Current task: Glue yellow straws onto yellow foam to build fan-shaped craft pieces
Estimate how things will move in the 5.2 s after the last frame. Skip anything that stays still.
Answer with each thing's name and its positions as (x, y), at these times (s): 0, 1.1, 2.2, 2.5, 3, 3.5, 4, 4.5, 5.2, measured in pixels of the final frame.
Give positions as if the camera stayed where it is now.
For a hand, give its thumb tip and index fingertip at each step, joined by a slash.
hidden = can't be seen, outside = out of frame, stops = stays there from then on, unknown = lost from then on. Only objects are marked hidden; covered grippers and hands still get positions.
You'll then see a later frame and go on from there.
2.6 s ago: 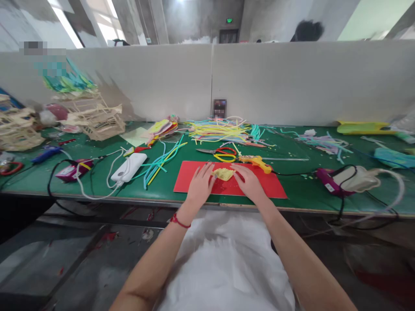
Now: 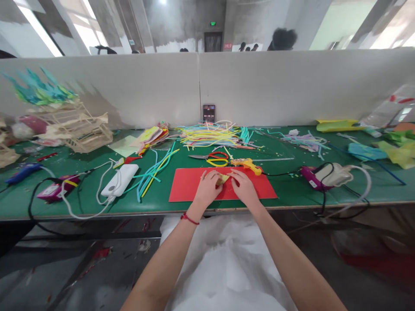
right hand: (233, 179)/(226, 173) (232, 179)/(225, 174) (230, 178)/(226, 176) (230, 178)/(226, 175) (228, 182)/(223, 180) stops

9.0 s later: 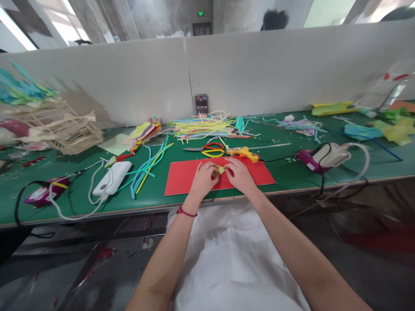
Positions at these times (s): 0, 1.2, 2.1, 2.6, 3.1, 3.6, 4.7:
yellow fan-shaped foam piece: (220, 170) (217, 171) (215, 171) (211, 171) (213, 171) stops
long yellow straw: hidden hidden hidden hidden (218, 119) (212, 166) (218, 160)
yellow-orange glue gun: (244, 153) (245, 153) (253, 146) stops
left hand: (216, 175)/(219, 174) (205, 171)/(209, 167) (203, 172)/(208, 168) (201, 172)/(206, 167) (197, 168)/(200, 160) (207, 170)/(210, 162) (203, 163)/(206, 166)
right hand: (228, 170)/(223, 169) (252, 157)/(254, 158) (214, 140)/(213, 141) (206, 135)/(204, 135) (211, 124)/(210, 127) (217, 169)/(210, 169) (224, 160)/(222, 161)

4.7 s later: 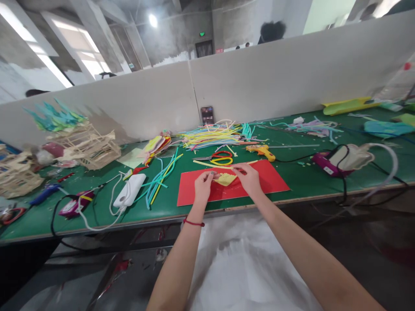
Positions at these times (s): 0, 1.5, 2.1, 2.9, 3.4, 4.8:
long yellow straw: (227, 168) (223, 172) (227, 173) (229, 173) (228, 180) (226, 177)
left hand: (213, 172)/(216, 174) (215, 173)/(216, 175) (220, 177)/(219, 175) (219, 177)/(220, 176) (223, 182)/(223, 182) (220, 176)/(223, 179)

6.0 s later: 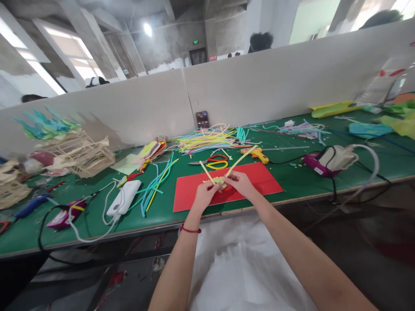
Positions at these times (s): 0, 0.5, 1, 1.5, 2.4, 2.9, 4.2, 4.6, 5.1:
long yellow straw: (223, 183) (225, 185) (225, 185) (226, 184) (228, 172) (228, 174) (242, 185) (244, 181) (245, 195)
left hand: (220, 184)/(221, 191) (224, 187)/(225, 193) (225, 188)/(224, 194) (224, 189)/(225, 195) (223, 173)/(222, 174) (223, 178)/(224, 177) (205, 185)/(205, 178) (208, 186)/(207, 185) (197, 186)/(201, 179)
right hand: (222, 178)/(224, 180) (227, 174)/(230, 180) (231, 170)/(235, 175) (230, 169)/(233, 175) (231, 168)/(232, 172) (231, 171)/(230, 175) (229, 182)/(231, 185) (233, 178)/(234, 181) (227, 191)/(229, 195)

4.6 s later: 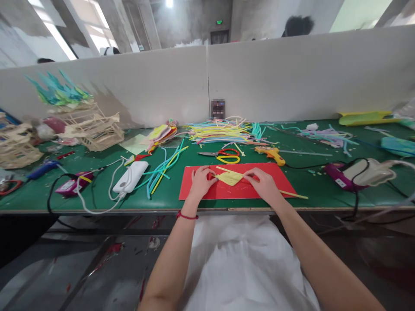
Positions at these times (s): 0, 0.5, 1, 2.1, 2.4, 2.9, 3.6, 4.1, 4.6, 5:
long yellow straw: (256, 180) (256, 194) (260, 200) (256, 187) (258, 189) (258, 193) (258, 195) (258, 194) (259, 182) (257, 169)
left hand: (216, 179)/(216, 177) (205, 177)/(210, 170) (229, 196)/(226, 184) (215, 177)/(219, 169) (215, 179)/(217, 175) (216, 178)/(218, 172) (241, 193)/(234, 175) stops
right hand: (245, 175)/(245, 177) (237, 187)/(238, 191) (239, 188)/(240, 193) (240, 182)/(239, 185) (240, 183)/(240, 185) (241, 185)/(240, 188) (241, 185)/(240, 188) (240, 183)/(238, 185) stops

